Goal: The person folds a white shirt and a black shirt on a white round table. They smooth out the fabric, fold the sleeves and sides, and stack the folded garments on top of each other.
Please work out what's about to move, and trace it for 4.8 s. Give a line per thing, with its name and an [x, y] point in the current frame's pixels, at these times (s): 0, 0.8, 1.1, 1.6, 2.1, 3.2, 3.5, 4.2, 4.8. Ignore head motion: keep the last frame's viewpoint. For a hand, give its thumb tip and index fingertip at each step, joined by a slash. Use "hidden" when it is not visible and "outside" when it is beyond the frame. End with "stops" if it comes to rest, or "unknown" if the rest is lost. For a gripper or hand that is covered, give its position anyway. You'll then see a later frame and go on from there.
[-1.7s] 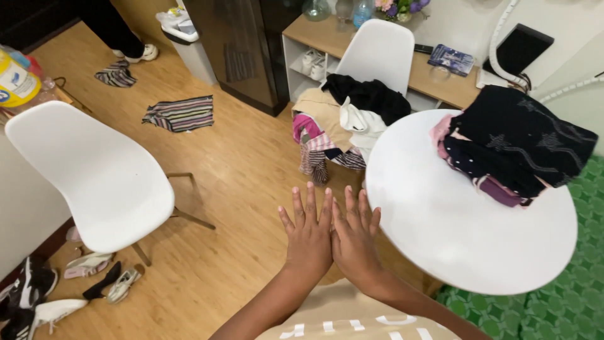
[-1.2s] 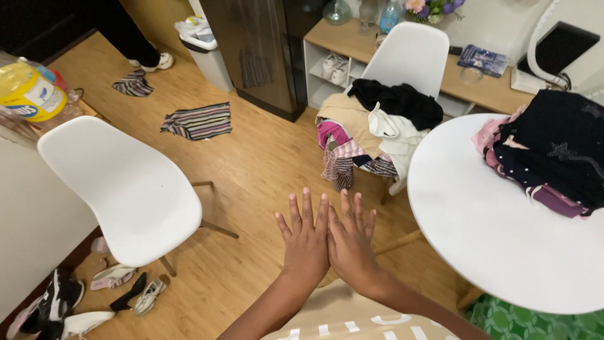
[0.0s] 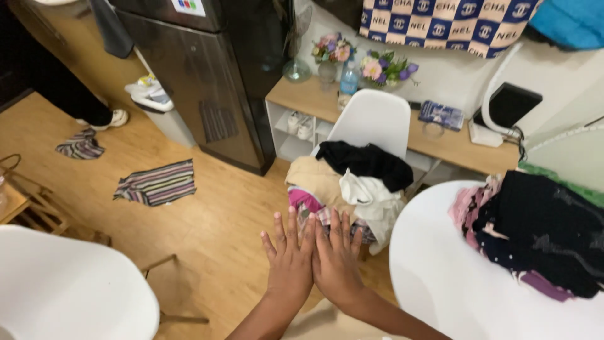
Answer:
white garment: [372, 200] [372, 200] [372, 200] [372, 200] [372, 200] [372, 200] [372, 200] [372, 200] [372, 174]
left hand: [307, 249]/[310, 216] [336, 189]/[348, 160] [334, 171]/[352, 144] [320, 158]/[338, 132] [317, 163]/[336, 139] [332, 157]/[348, 139] [334, 155]/[355, 138] [338, 168]/[357, 152] [348, 166]/[353, 165]
right hand: [313, 248]/[318, 219] [340, 195]/[355, 165] [336, 178]/[356, 153] [321, 164]/[342, 142] [317, 164]/[338, 147] [339, 162]/[359, 152] [348, 167]/[366, 160] [351, 184]/[360, 176] [353, 134]/[353, 128]

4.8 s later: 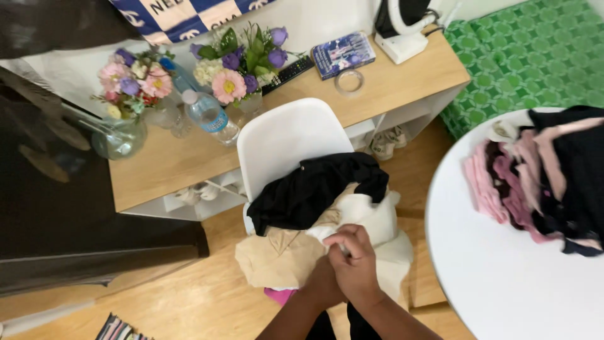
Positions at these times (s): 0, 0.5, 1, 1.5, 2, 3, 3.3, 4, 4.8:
white garment: [370, 231] [349, 280] [395, 322] outside outside outside outside outside outside
left hand: [358, 283]/[356, 265] [358, 315]/[363, 289] outside outside outside outside outside outside outside
right hand: [333, 247]/[328, 242] outside/[336, 316] outside outside outside outside outside outside outside

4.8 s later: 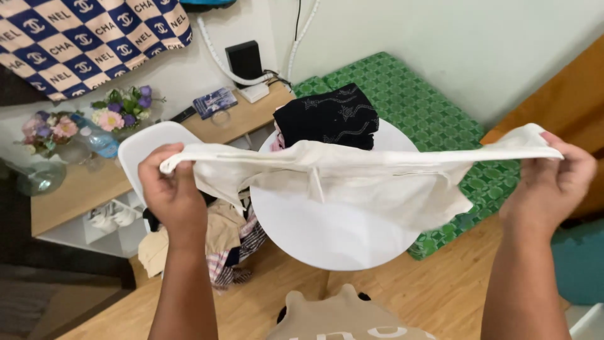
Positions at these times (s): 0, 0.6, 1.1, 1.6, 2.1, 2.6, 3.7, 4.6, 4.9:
white garment: [354, 179] [340, 199] [350, 182] [346, 199] [345, 190] [354, 189] [351, 194] [349, 190] [346, 191]
left hand: [187, 158]/[176, 153] [260, 243]/[260, 236] [253, 217]/[249, 209] [272, 265]/[272, 258] [268, 237]/[262, 239] [273, 230]/[269, 234] [290, 236]/[291, 238] [364, 223]/[357, 204] [362, 225]/[355, 205]
right hand: [552, 144]/[558, 144] [448, 206]/[445, 203] [470, 145]/[468, 139] [452, 203]/[447, 199] [434, 168]/[430, 160] [391, 191]/[396, 175] stops

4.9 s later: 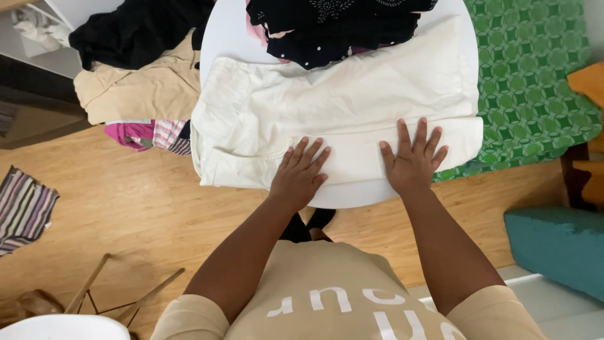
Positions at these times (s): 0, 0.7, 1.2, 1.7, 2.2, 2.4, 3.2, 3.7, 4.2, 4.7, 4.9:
white garment: [335, 115] [332, 119] [326, 129] [326, 129] [326, 129] [336, 134] [344, 140] [342, 146] [343, 152] [336, 161] [334, 160]
left hand: [326, 177]/[327, 149] [317, 186]/[321, 156] [260, 134]/[267, 129] [205, 122]/[211, 113] [240, 88]/[241, 80] [256, 78]/[258, 71] [276, 89]/[270, 92] [287, 147]/[279, 145] [280, 129]/[280, 151] [288, 159]/[280, 159] [287, 160]/[277, 158]
right hand: [381, 147]/[400, 122] [377, 149]/[394, 124] [371, 147]/[375, 129] [399, 120]/[390, 109] [446, 77]/[442, 60] [452, 71]/[449, 57] [457, 53]/[460, 48] [469, 87]/[461, 82] [462, 79]/[472, 74] [446, 120]/[442, 115] [427, 114]/[432, 99]

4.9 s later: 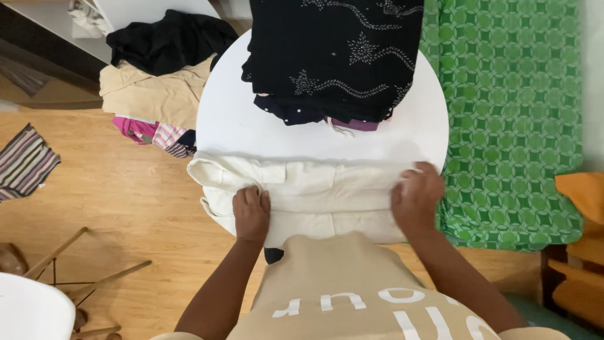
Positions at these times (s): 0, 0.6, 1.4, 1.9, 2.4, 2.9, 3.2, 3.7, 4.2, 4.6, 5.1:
white garment: [316, 198] [346, 174] [344, 168] [345, 169] [329, 169] [328, 166] [310, 162] [310, 163] [314, 162] [385, 173] [324, 179]
left hand: [266, 193]/[257, 189] [314, 174]/[305, 160] [267, 169]/[264, 151] [270, 186]/[266, 167] [255, 171]/[248, 138] [323, 182]/[317, 152] [303, 174]/[297, 146] [296, 168]/[298, 148] [296, 169]/[298, 148] [349, 190]/[350, 180] [240, 165]/[279, 155]
right hand: [399, 185]/[405, 174] [419, 158]/[419, 138] [347, 174]/[341, 160] [358, 187]/[343, 176] [364, 187]/[356, 172] [386, 172]/[390, 170] [421, 165]/[427, 167] [413, 171]/[443, 163] [431, 167]/[435, 160] [520, 156]/[510, 139] [302, 220]/[308, 168]

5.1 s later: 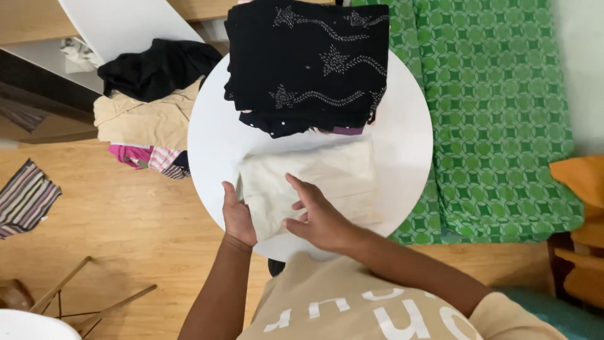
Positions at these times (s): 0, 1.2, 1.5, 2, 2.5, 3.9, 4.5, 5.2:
white garment: [311, 184] [296, 187] [297, 183] [304, 186] [277, 195] [117, 290] [272, 196] [312, 78]
left hand: [223, 178]/[261, 165] [283, 194]/[264, 169] [283, 189]/[264, 165] [281, 188]/[263, 168] [266, 226]/[265, 212] [86, 283]/[140, 254] [174, 172]/[219, 162] [244, 40]/[241, 56]
right hand: [285, 225]/[287, 175] [317, 192]/[316, 168] [318, 190]/[316, 168] [351, 189]/[375, 165] [318, 196]/[322, 189] outside/[55, 274] [353, 180]/[347, 160] [383, 66]/[388, 68]

